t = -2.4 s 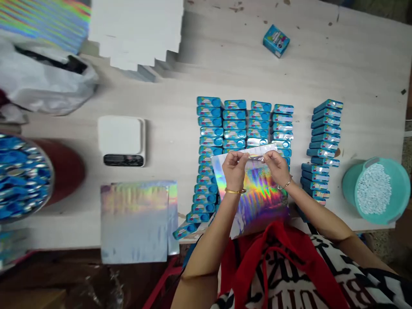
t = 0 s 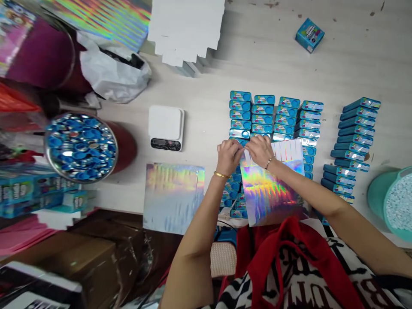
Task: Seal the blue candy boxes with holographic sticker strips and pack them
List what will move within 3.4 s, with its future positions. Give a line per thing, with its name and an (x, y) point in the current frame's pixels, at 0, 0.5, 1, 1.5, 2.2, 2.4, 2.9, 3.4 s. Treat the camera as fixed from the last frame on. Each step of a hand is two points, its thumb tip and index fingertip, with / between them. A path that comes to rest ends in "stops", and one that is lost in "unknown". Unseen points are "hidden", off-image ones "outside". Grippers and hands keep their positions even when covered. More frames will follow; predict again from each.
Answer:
holographic sticker sheet: (273, 182) (271, 181) (269, 179) (269, 179) (269, 179) (269, 179) (273, 182) (271, 196)
holographic sticker strip: hidden (236, 157) (267, 168) (313, 153) (306, 151) stops
left hand: (243, 149)/(243, 149) (239, 167)/(240, 168) (262, 166)/(254, 169) (305, 153)/(304, 155) (305, 150)/(297, 143) (305, 149)/(297, 142) (249, 170)/(240, 166) (242, 185)/(235, 184)
right hand: (244, 147)/(245, 149) (240, 144)/(242, 149) (278, 166)/(272, 168) (323, 153)/(320, 160) (319, 155)/(315, 147) (315, 162)/(310, 151) (302, 169)/(300, 163) (302, 176)/(304, 160)

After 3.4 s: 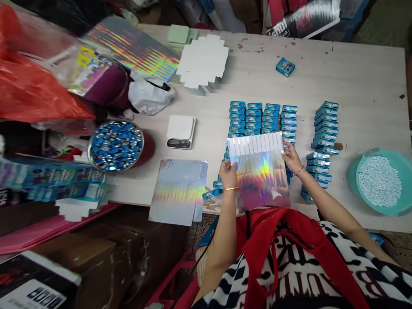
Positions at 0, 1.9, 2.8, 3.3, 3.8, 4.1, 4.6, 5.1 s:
holographic sticker sheet: (259, 172) (244, 178) (241, 168) (243, 165) (243, 165) (243, 165) (243, 165) (247, 165)
holographic sticker strip: hidden hidden (265, 148) (272, 150) (290, 145) stops
left hand: (235, 162)/(229, 162) (249, 153)/(248, 151) (264, 152)/(264, 154) (266, 145)/(261, 149) (284, 145)/(283, 147) (284, 145)/(283, 147) (283, 144)/(280, 142) (256, 142)/(255, 140)
right hand: (281, 153)/(282, 143) (262, 151)/(267, 155) (262, 142)/(265, 149) (283, 143)/(274, 151) (297, 142)/(298, 149) (296, 143)/(296, 149) (295, 152)/(290, 147) (266, 139)/(265, 135)

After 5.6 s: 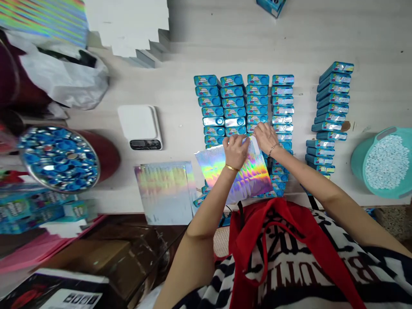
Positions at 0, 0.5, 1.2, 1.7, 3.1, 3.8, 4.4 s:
holographic sticker strip: hidden (258, 153) (286, 146) (283, 145) stops
holographic sticker strip: hidden hidden hidden hidden (252, 168) (288, 156) (285, 154)
left hand: (248, 143)/(251, 141) (251, 153)/(246, 157) (280, 145)/(279, 147) (281, 144)/(274, 142) (245, 168)/(242, 171) (282, 155)/(281, 158) (280, 153)/(272, 149)
right hand: (253, 133)/(254, 133) (272, 141)/(262, 143) (295, 143)/(295, 148) (296, 151)/(289, 145) (253, 145)/(248, 141) (299, 155)/(299, 161) (297, 158)/(293, 150)

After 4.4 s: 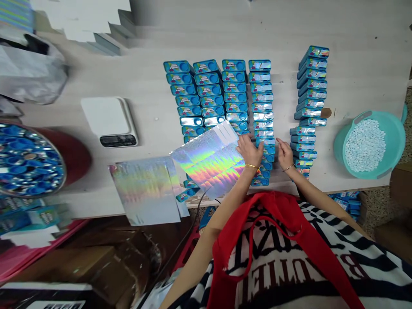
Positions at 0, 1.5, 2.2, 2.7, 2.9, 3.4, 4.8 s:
holographic sticker strip: hidden (247, 163) (269, 152) (267, 150) stops
left hand: (261, 140)/(252, 137) (239, 160)/(233, 163) (264, 151)/(263, 153) (265, 149)/(256, 145) (261, 147)/(254, 145) (201, 136)/(206, 135) (262, 160)/(261, 161)
right hand: (278, 145)/(274, 138) (254, 163)/(253, 164) (277, 149)/(278, 156) (277, 157)/(272, 148) (279, 153)/(277, 141) (224, 144)/(215, 136) (276, 157)/(278, 162)

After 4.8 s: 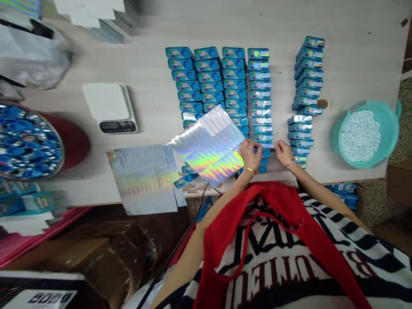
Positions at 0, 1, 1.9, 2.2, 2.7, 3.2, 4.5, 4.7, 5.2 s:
holographic sticker strip: hidden hidden (229, 154) (262, 161) (265, 155) (265, 154) hidden hidden hidden
left hand: (260, 146)/(259, 147) (202, 123)/(201, 118) (220, 155)/(216, 159) (257, 158)/(253, 160) (259, 154)/(258, 156) (259, 153)/(255, 147) (215, 144)/(217, 141) (178, 128)/(179, 122) (181, 124)/(187, 124)
right hand: (273, 143)/(275, 149) (238, 135)/(228, 124) (244, 137)/(237, 145) (268, 159)/(271, 163) (272, 152)/(274, 156) (272, 155)/(272, 148) (258, 164)/(253, 152) (229, 151)/(222, 135) (201, 133)/(190, 118)

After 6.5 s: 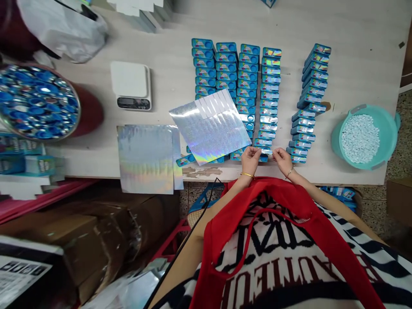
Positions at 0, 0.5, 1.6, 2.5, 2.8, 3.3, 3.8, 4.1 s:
holographic sticker strip: hidden hidden hidden (248, 161) (263, 164) (263, 158) stops
left hand: (261, 150)/(257, 152) (259, 150)/(258, 152) (190, 101)/(194, 104) (242, 160)/(238, 162) (256, 162)/(255, 164) (256, 158)/(256, 159) (256, 156)/(245, 152) (256, 156)/(245, 151)
right hand: (272, 150)/(273, 156) (271, 149)/(273, 154) (213, 121)/(209, 112) (253, 162)/(258, 166) (268, 163)/(272, 168) (268, 158)/(271, 162) (266, 165)/(265, 157) (265, 168)/(269, 155)

